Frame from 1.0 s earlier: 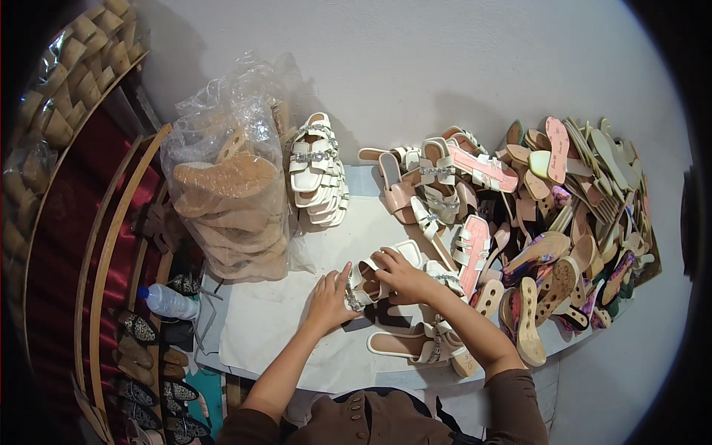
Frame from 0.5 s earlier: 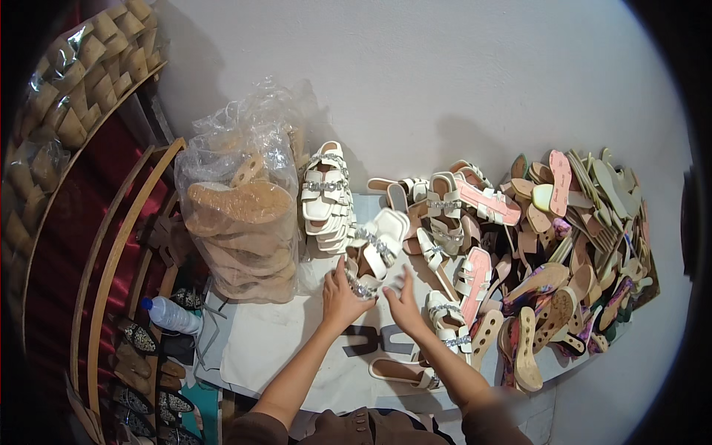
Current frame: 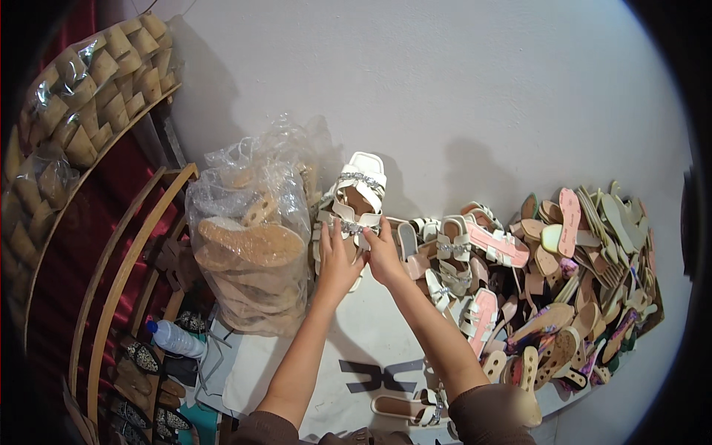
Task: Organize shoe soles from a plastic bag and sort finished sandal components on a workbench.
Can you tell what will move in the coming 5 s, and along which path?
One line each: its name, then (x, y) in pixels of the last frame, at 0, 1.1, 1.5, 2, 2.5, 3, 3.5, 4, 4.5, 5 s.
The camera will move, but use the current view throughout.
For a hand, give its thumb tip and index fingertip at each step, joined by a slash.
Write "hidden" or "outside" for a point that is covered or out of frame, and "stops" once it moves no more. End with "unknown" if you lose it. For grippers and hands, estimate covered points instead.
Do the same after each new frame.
nested pair of white sandals with silver trim: (356, 206) (331, 208) stops
white sandal with silver trim and tan insole: (412, 409) (412, 409) (412, 409) (412, 409) (423, 413) (387, 398) (353, 364) (376, 383) (397, 365) (387, 329)
white sandal with silver trim and tan insole: (451, 363) (451, 363) (451, 363) (451, 363) (451, 363) (434, 367) (415, 351) stops
left hand: (366, 258)/(333, 221) (331, 257)/(330, 234) (337, 267)/(331, 245) (372, 354)/(374, 334) (403, 421)/(403, 396) (361, 415)/(357, 395) (354, 391)/(334, 377) (354, 400)/(341, 392) (366, 390)/(371, 346) (366, 361)/(355, 317)
right hand: (364, 228)/(374, 215) (339, 225)/(348, 209) (349, 244)/(353, 226) (397, 353)/(392, 343) (417, 396)/(413, 385) (435, 378)/(431, 369) (378, 389)/(377, 372) (393, 377)/(384, 363) (406, 338)/(397, 327) (430, 302)/(443, 283)

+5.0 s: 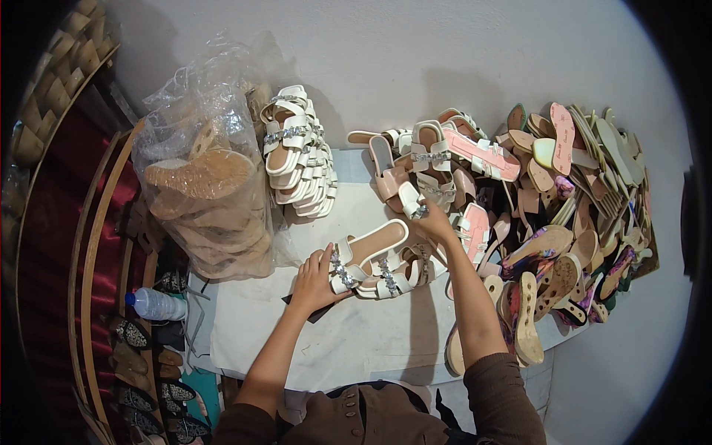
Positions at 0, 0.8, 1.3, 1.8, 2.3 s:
white sandal with silver trim and tan insole: (365, 254) (361, 283) (348, 292) (332, 225) (288, 127)
white sandal with silver trim and tan insole: (419, 214) (411, 236) (377, 250) (350, 185) (309, 92)
left hand: (348, 293)/(329, 243) (348, 313)/(327, 273) (351, 312)/(324, 276) (349, 256)/(305, 219) (319, 171)/(281, 132)
right hand: (412, 221)/(425, 198) (411, 216)/(436, 229) (356, 248)/(383, 257) (366, 213)/(395, 181) (313, 122)/(323, 105)

